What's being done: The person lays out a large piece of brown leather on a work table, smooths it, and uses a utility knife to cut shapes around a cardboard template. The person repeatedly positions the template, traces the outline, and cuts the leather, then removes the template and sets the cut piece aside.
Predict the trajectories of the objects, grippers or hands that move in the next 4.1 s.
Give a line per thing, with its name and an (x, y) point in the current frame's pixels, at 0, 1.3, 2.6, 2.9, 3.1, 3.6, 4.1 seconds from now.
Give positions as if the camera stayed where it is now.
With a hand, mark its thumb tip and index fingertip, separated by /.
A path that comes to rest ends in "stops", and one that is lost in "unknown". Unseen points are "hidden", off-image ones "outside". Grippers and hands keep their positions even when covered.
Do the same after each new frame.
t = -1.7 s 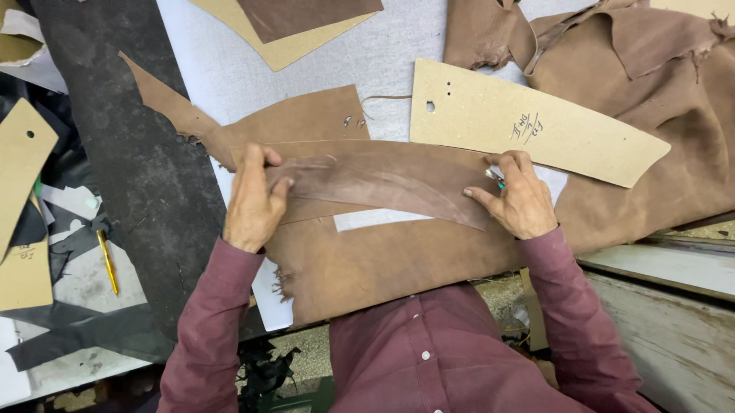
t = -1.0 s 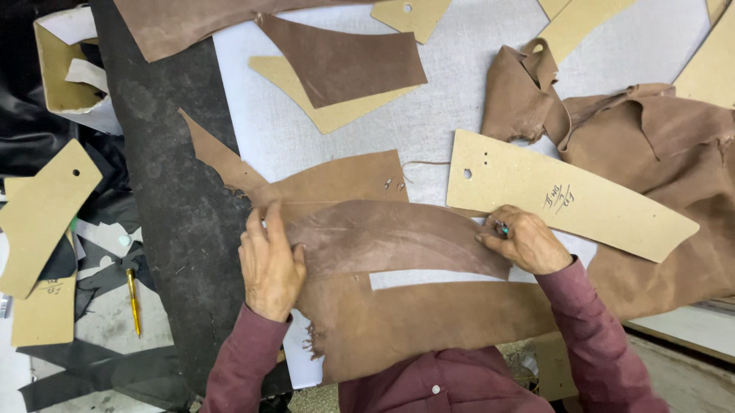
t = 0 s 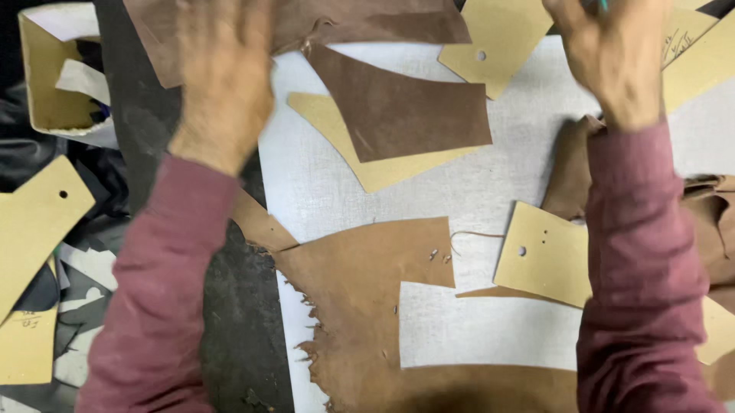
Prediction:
large brown leather hide: (459, 388) (459, 388) (482, 300) (501, 303) (487, 293) (506, 299) (501, 316)
long curved cardboard template: (568, 262) outside hidden hidden hidden hidden hidden

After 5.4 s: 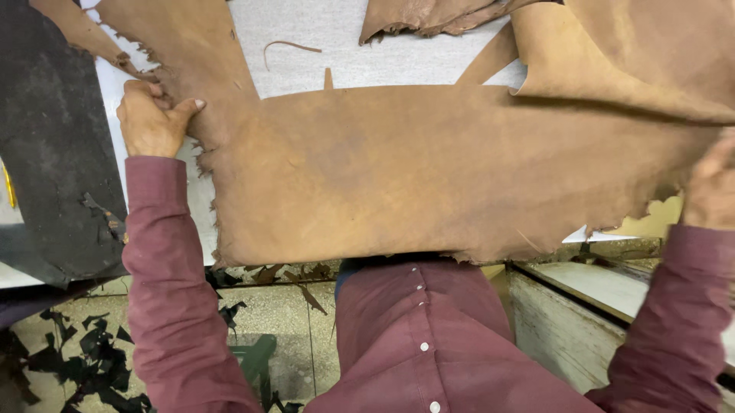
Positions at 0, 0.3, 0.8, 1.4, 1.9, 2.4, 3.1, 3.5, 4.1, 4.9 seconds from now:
large brown leather hide: (402, 172) (398, 174) (398, 166) (386, 167) (376, 169) (367, 164) (395, 173) (395, 173) (441, 166) (443, 163)
teal utility knife: hidden hidden (513, 117) (500, 89) outside (337, 9) (381, 69) (484, 184) (677, 140) (578, 163)
left hand: (214, 76)/(158, 58) (203, 51)/(182, 46) (292, 114)/(227, 58) (208, 80)/(166, 60) outside outside (322, 101)/(265, 36) (328, 158)/(269, 104) (434, 187)/(391, 119) (395, 183)/(349, 130)
right hand: (685, 134)/(708, 102) (479, 137)/(491, 101) (497, 97)/(514, 61) (478, 77)/(485, 70) outside unknown

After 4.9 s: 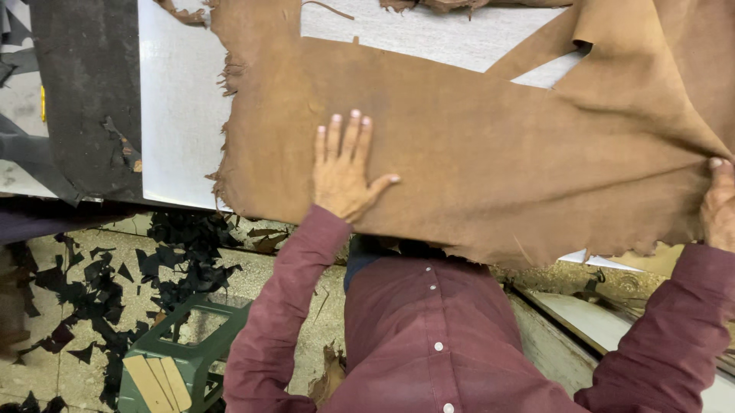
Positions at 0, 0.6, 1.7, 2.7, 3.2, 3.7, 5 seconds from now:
large brown leather hide: (456, 164) (457, 160) (423, 153) (398, 143) (402, 143) (393, 120) (413, 143)
teal utility knife: (594, 190) (516, 193) (615, 207) (612, 173) (684, 120) (673, 87) (596, 250)
left hand: (403, 174)/(367, 111) (428, 183)/(397, 114) (261, 18)/(225, 15) outside outside outside (210, 124)/(188, 119)

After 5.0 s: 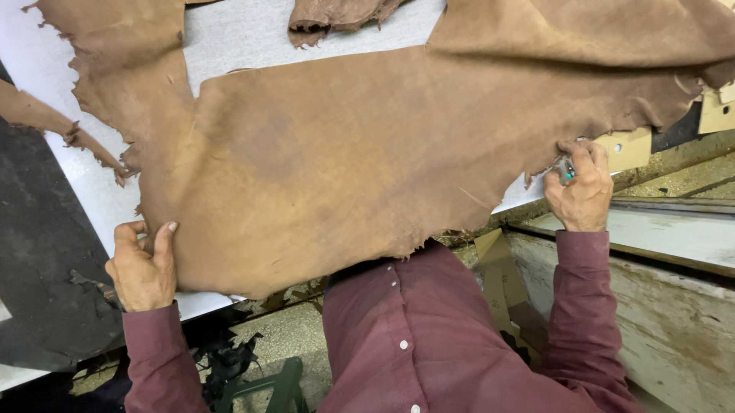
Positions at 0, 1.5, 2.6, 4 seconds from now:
large brown leather hide: (373, 155) (353, 164) (353, 164) (423, 146)
teal utility knife: (567, 172) (453, 251) (411, 255) (681, 29)
left hand: (171, 225)/(146, 231) (319, 230)/(259, 174) (329, 264)/(272, 230) (369, 136)/(323, 98)
right hand: (559, 166)/(561, 146) (431, 236)/(434, 222) (391, 241)/(378, 245) (643, 34)/(656, 28)

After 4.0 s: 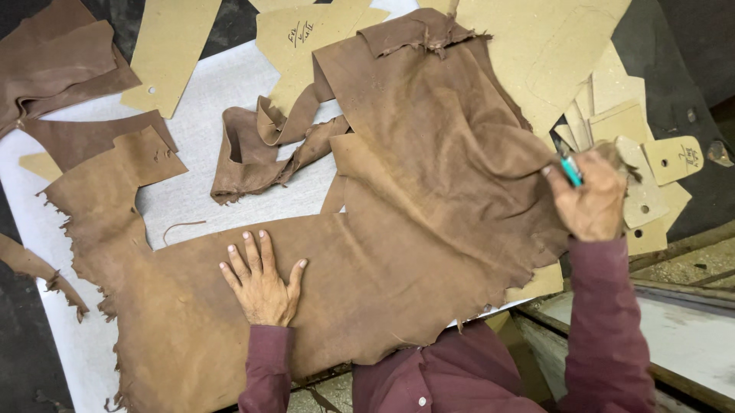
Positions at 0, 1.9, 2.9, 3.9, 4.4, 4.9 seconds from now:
large brown leather hide: (333, 281) (284, 288) stops
triangular cardboard template: hidden (358, 131) (248, 311) (217, 300) (208, 287) (207, 283)
teal utility knife: (570, 169) hidden (320, 339) (281, 353) (250, 350) (244, 346)
left hand: (305, 261)/(262, 233) (387, 318)/(340, 280) (169, 313)/(170, 292) (137, 293)/(136, 281) (128, 280)/(131, 268) (138, 290)/(136, 269)
right hand: (538, 171)/(548, 167) (381, 113)/(380, 90) (295, 348)/(305, 330) (266, 350)/(273, 326) (244, 349)/(250, 320) (239, 343)/(247, 314)

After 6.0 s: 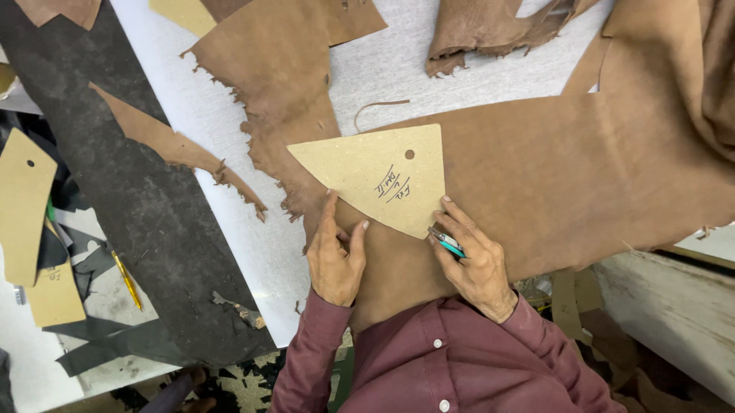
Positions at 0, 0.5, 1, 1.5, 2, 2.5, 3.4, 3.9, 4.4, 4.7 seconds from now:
triangular cardboard template: (385, 174) (386, 175) (372, 182) (384, 177) (382, 176) (383, 175) (382, 175) (381, 171) stops
teal utility knife: (448, 243) (449, 244) (446, 292) (448, 244) (446, 232) (445, 231) (442, 228) (443, 224) (446, 212) (447, 209)
left hand: (361, 226)/(332, 193) (320, 185)/(307, 153) (318, 188)/(305, 155) (318, 189)/(301, 154) (319, 189)/(301, 155) (319, 190)/(301, 156) (321, 192)/(300, 159) (319, 191)/(300, 157) (414, 250)/(363, 211) (399, 240)/(360, 213)
right hand: (433, 241)/(440, 213) (428, 242)/(440, 218) (422, 265)/(428, 252) (430, 243)/(435, 227) (441, 231)/(441, 215) (449, 231)/(442, 217) (449, 225)/(445, 215) (450, 223)/(445, 209) (443, 211)/(437, 179) (444, 206)/(437, 178)

